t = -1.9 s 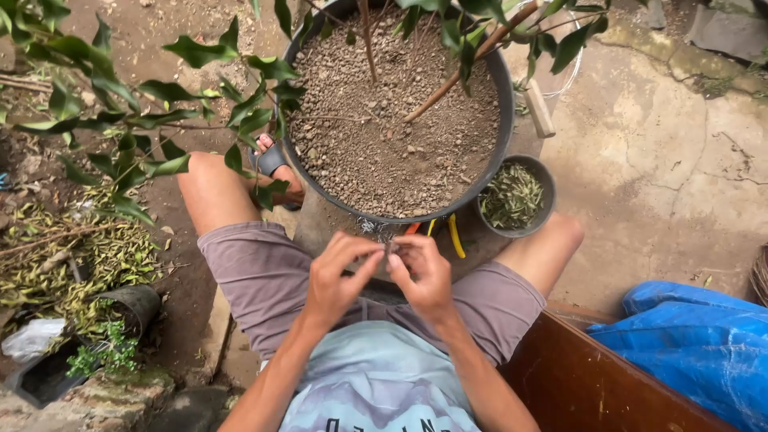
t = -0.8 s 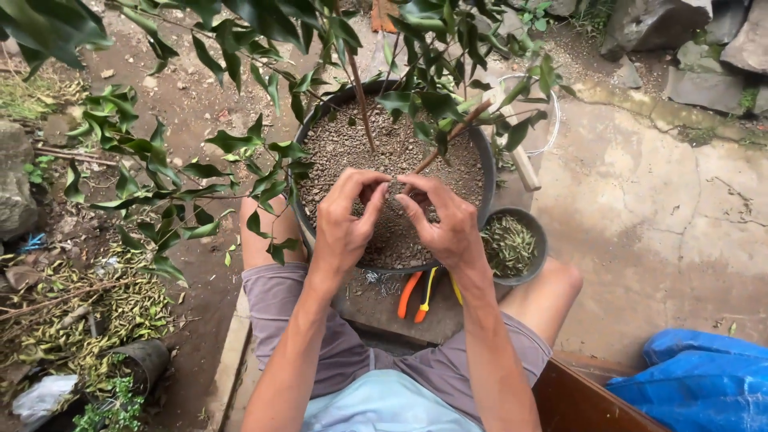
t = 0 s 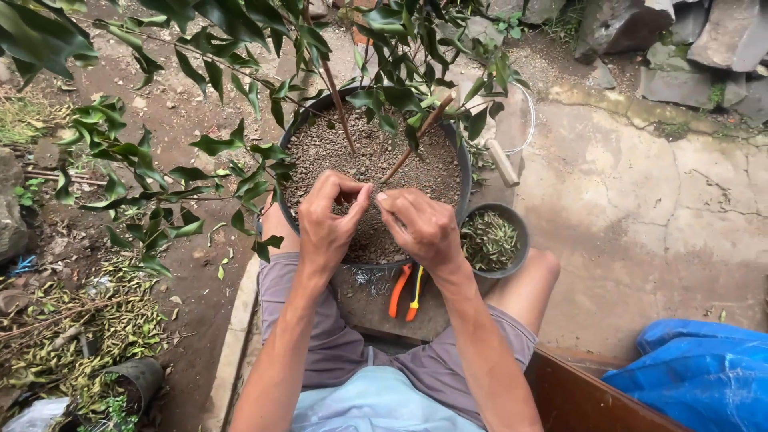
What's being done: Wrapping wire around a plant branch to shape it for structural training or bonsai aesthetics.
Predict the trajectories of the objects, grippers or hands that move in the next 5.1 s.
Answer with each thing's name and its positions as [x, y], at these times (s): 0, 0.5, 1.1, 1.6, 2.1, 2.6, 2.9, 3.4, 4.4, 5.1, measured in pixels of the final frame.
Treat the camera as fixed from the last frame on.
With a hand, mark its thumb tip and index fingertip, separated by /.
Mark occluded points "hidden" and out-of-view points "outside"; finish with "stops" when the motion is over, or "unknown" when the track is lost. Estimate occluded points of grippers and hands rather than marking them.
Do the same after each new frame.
left hand: [367, 188]/[362, 191] [381, 201]/[386, 186] [371, 189]/[357, 207] [361, 182]/[359, 195] [361, 181]/[367, 179] [367, 188]/[370, 174] [372, 191]/[368, 180] [375, 192]/[372, 191] [372, 199]/[371, 203] [380, 197]/[376, 200]
right hand: [375, 206]/[382, 208] [392, 196]/[393, 195] [386, 201]/[389, 203] [358, 217]/[358, 202] [385, 201]/[386, 201] [377, 200]/[383, 197] [378, 205]/[380, 198] [382, 205]/[382, 200] [384, 203]/[378, 192] [387, 200]/[394, 198]

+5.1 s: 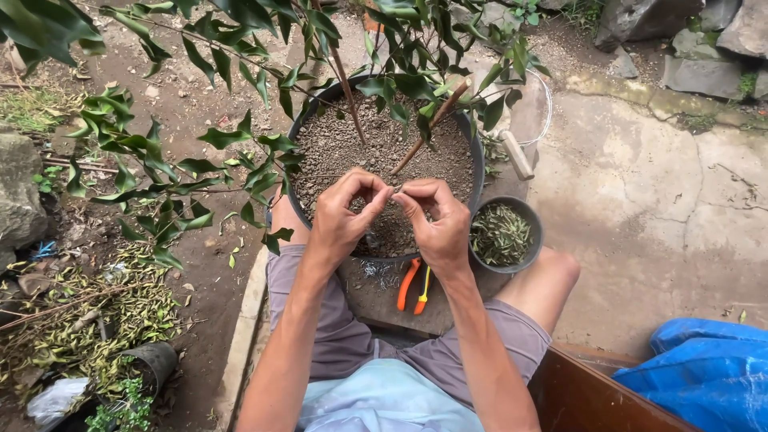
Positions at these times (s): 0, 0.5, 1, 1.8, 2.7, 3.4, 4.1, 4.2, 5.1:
thin twisted silver wire: [396, 190] [400, 192] [399, 200] [392, 214] [397, 226] [399, 203] [397, 196] [386, 205] [397, 213]
left hand: [390, 189]/[386, 193] [392, 187]/[404, 187] [396, 207]/[397, 192] [388, 195]/[388, 187] [391, 199]/[389, 195] [389, 191]/[394, 194] [388, 192]/[383, 179] [242, 238]/[217, 268] [300, 246]/[283, 253]

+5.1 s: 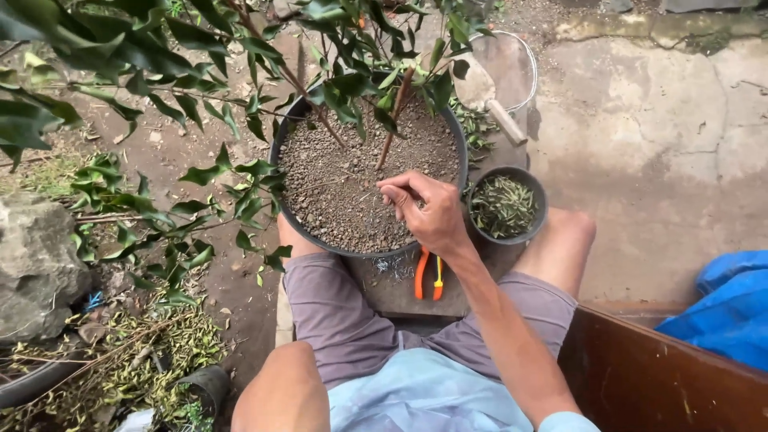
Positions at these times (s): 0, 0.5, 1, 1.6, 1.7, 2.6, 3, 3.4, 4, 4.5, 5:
thin twisted silver wire: [377, 210] [371, 207] [381, 212] [380, 210] [383, 210] [391, 200] [396, 202] [385, 199] [377, 196] [380, 205] [383, 204]
right hand: [386, 188]/[378, 191] [386, 188]/[379, 189] [384, 188]/[378, 187] [386, 184]/[381, 180] [386, 183]/[382, 182] [386, 179]/[382, 187] [392, 173]/[387, 179] [391, 172]/[385, 180] [381, 181]/[374, 179] stops

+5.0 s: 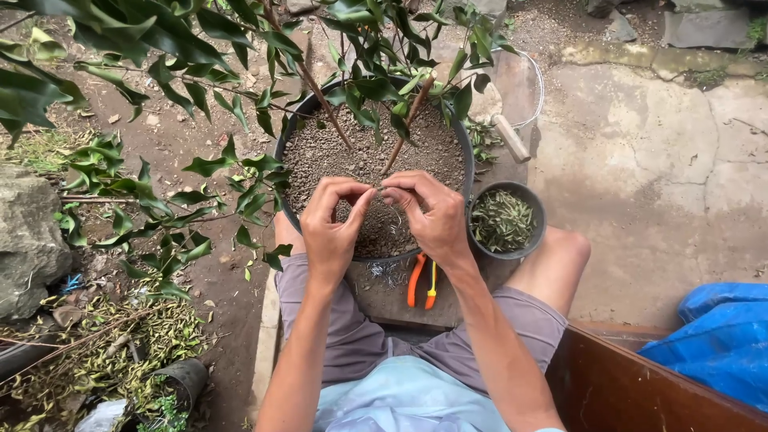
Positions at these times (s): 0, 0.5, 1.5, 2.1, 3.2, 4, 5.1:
thin twisted silver wire: [391, 211] [389, 217] [382, 222] [398, 213] [399, 208] [400, 184] [388, 217]
left hand: [371, 191]/[367, 188] [368, 193]/[373, 194] [378, 195]/[379, 193] [376, 197]/[377, 193] [378, 201]/[380, 201] [378, 202]/[373, 200] [376, 198]/[374, 196]
right hand: [389, 186]/[383, 187] [386, 192]/[379, 197] [394, 190]/[386, 191] [397, 191]/[388, 191] [397, 199]/[387, 200] [390, 201]/[380, 204] [391, 204]/[388, 201]

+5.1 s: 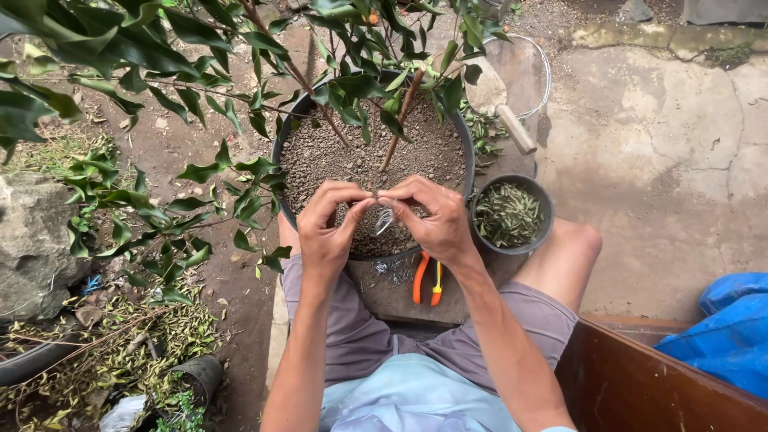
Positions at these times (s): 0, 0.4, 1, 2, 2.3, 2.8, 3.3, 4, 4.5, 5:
thin twisted silver wire: [383, 216] [396, 212] [392, 178] [400, 178] [396, 183] [405, 191] [400, 179] [401, 177] [397, 179] [393, 179]
left hand: [370, 197]/[368, 195] [370, 200]/[374, 203] [374, 202]/[368, 198] [363, 194]/[366, 189] [381, 203]/[380, 198] [369, 199]/[367, 195] [388, 206]/[383, 207] [363, 195]/[366, 191] [364, 193]/[367, 191] [369, 199]/[364, 196]
right hand: [385, 203]/[382, 199] [386, 203]/[381, 201] [385, 201]/[374, 207] [388, 198]/[384, 192] [395, 192]/[389, 186] [394, 197]/[385, 186] [395, 188]/[393, 184] [388, 198]/[380, 196] [386, 196]/[377, 194] [384, 203]/[380, 198]

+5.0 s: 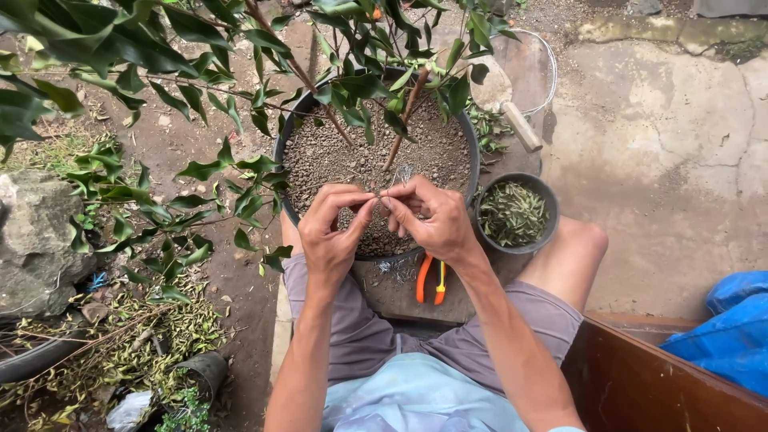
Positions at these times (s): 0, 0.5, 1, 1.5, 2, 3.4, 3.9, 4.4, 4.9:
thin twisted silver wire: [397, 179] [406, 214] [394, 214] [380, 218] [359, 246] [367, 242] [371, 229] [365, 225] [372, 197]
left hand: [373, 199]/[368, 195] [367, 199]/[364, 195] [377, 206]/[377, 201] [371, 211]/[373, 211] [368, 208]/[371, 212] [365, 200]/[359, 198] [360, 195]/[355, 193] [354, 195]/[349, 193] [364, 197]/[359, 194]
right hand: [387, 203]/[384, 198] [382, 206]/[376, 203] [390, 209]/[386, 207] [375, 219]/[378, 229] [376, 215]/[379, 214] [389, 204]/[381, 202] [395, 200]/[383, 199] [391, 200]/[379, 198] [400, 190]/[388, 186]

